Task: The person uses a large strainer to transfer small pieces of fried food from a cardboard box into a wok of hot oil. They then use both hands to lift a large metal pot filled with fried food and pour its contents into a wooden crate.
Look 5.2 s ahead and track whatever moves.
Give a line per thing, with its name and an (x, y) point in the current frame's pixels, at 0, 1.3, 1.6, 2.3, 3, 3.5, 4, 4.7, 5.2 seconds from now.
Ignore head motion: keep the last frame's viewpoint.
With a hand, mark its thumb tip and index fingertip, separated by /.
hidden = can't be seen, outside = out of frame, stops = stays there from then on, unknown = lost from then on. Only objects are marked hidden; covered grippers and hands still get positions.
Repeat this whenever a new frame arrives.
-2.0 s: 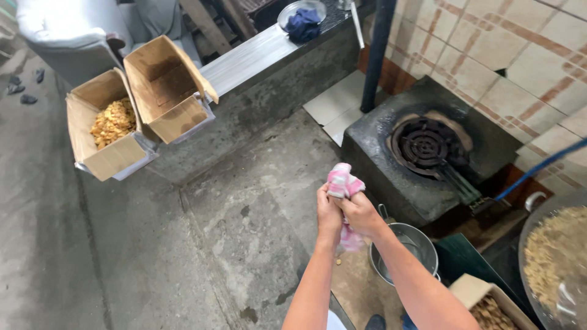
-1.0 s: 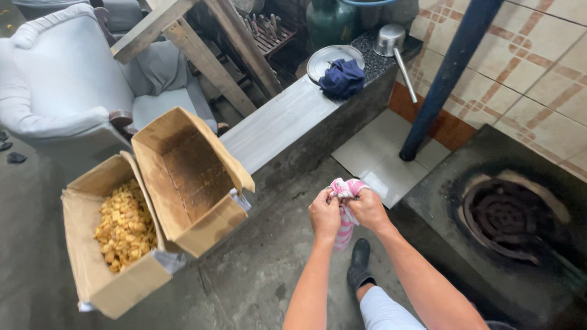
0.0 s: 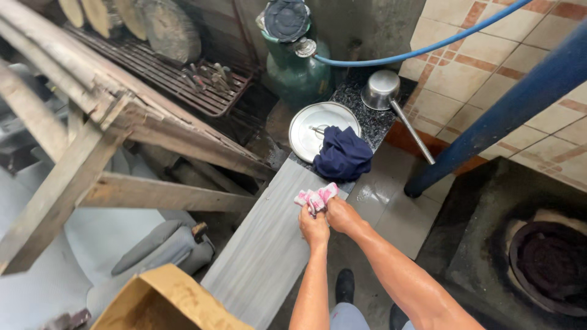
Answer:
left hand: (321, 208)/(309, 202) outside outside outside outside outside outside outside outside
right hand: (328, 208)/(329, 205) outside outside outside outside outside outside outside outside

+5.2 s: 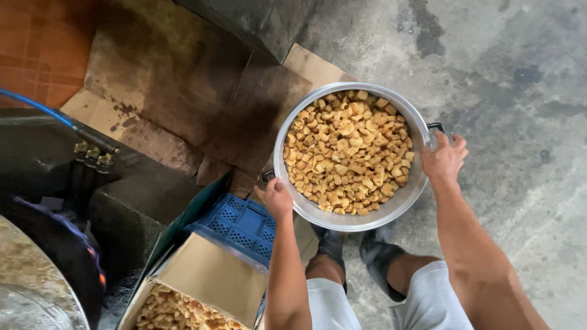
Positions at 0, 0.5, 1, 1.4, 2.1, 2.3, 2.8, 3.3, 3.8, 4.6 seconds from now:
perforated metal steamer pot with black handles: (351, 156) (360, 160) (365, 225) outside outside outside outside outside outside outside
left hand: (279, 182)/(277, 179) (268, 175)/(262, 180) (250, 252)/(235, 263) outside outside outside outside outside outside outside
right hand: (423, 151)/(436, 135) (434, 135)/(468, 122) (461, 150)/(483, 137) (304, 261)/(326, 233) outside outside outside outside outside outside

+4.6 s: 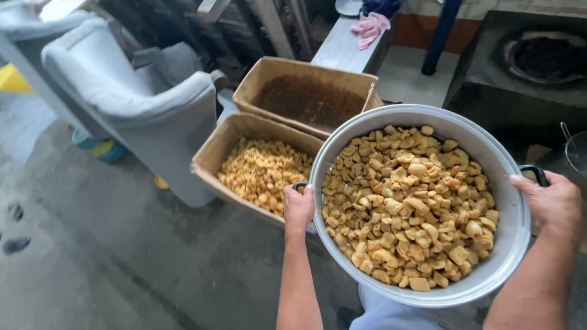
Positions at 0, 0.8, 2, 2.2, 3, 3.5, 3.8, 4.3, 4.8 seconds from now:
perforated metal steamer pot with black handles: (419, 205) (374, 174) (341, 103) (338, 99) (342, 88) (347, 97) (358, 110) (361, 108) (360, 120)
left hand: (310, 186)/(296, 188) (276, 124)/(268, 125) (263, 91)/(249, 91) (256, 86)/(248, 89) (249, 80)/(249, 84) (247, 95)/(250, 99) (258, 102)/(259, 104) (261, 101)/(260, 101) (263, 103)/(263, 105)
right hand: (514, 179)/(530, 178) (486, 205)/(491, 209) (421, 138)/(458, 141) (416, 138)/(451, 142) (411, 141)/(446, 151) (440, 173)/(446, 168) (460, 190)/(458, 186) (463, 200)/(460, 194) (464, 210)/(460, 202)

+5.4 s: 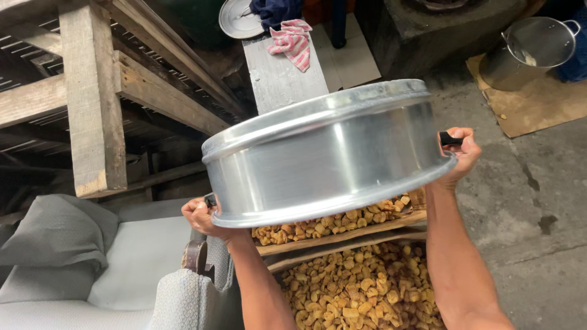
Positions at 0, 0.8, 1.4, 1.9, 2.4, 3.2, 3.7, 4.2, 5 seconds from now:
perforated metal steamer pot with black handles: (325, 154) (330, 167) (323, 165) (325, 150) (340, 136) (490, 260) outside outside outside
left hand: (201, 205)/(202, 209) (220, 202)/(208, 199) (208, 205)/(196, 207) (200, 200)/(192, 199) (188, 189)/(188, 187) (335, 220)/(325, 217) (493, 206)/(479, 202) (586, 193)/(564, 187) outside
right hand: (464, 137)/(456, 139) (462, 129)/(457, 133) (472, 135)/(463, 138) (476, 135)/(464, 135) (501, 119)/(503, 102) outside outside outside outside

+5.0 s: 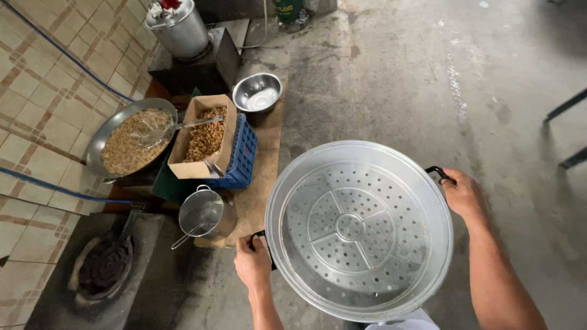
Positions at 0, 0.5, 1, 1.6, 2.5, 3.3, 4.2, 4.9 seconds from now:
perforated metal steamer pot with black handles: (358, 231) (332, 163) (314, 117) (287, 79) (276, 88) (285, 114) (285, 117) (270, 100)
left hand: (254, 237)/(252, 239) (248, 177)/(245, 182) (241, 128)/(239, 129) (232, 93)/(229, 95) (235, 100)/(232, 103) (253, 126)/(251, 128) (254, 130)/(252, 131) (243, 101)/(240, 103)
right hand: (445, 180)/(446, 172) (400, 118)/(401, 112) (373, 79)/(375, 76) (331, 49)/(334, 47) (311, 68)/(312, 67) (314, 98)/(316, 98) (313, 101)/(315, 100) (275, 87)/(275, 84)

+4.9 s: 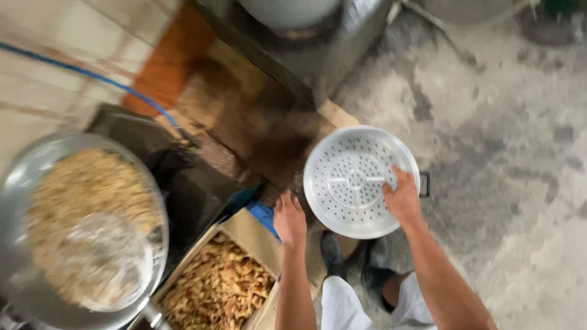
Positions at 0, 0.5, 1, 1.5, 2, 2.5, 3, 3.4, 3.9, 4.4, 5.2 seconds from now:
large long-handled wire strainer: (117, 275) (117, 275) (117, 275) (122, 276) (119, 268) (94, 291) (103, 277) (78, 251) (81, 220) (48, 229) (39, 274)
left hand: (296, 198)/(288, 190) (238, 293)/(233, 288) outside outside outside outside outside outside (95, 323)/(76, 300) outside/(37, 313) outside/(59, 329)
right hand: (386, 185)/(395, 167) (268, 272)/(266, 249) (232, 322)/(232, 296) (227, 318)/(231, 280) (215, 312)/(222, 276) (203, 319)/(216, 298) (202, 300)/(210, 278) (182, 280)/(192, 259) (180, 249)/(188, 230) (148, 252)/(156, 233) (142, 271)/(144, 251)

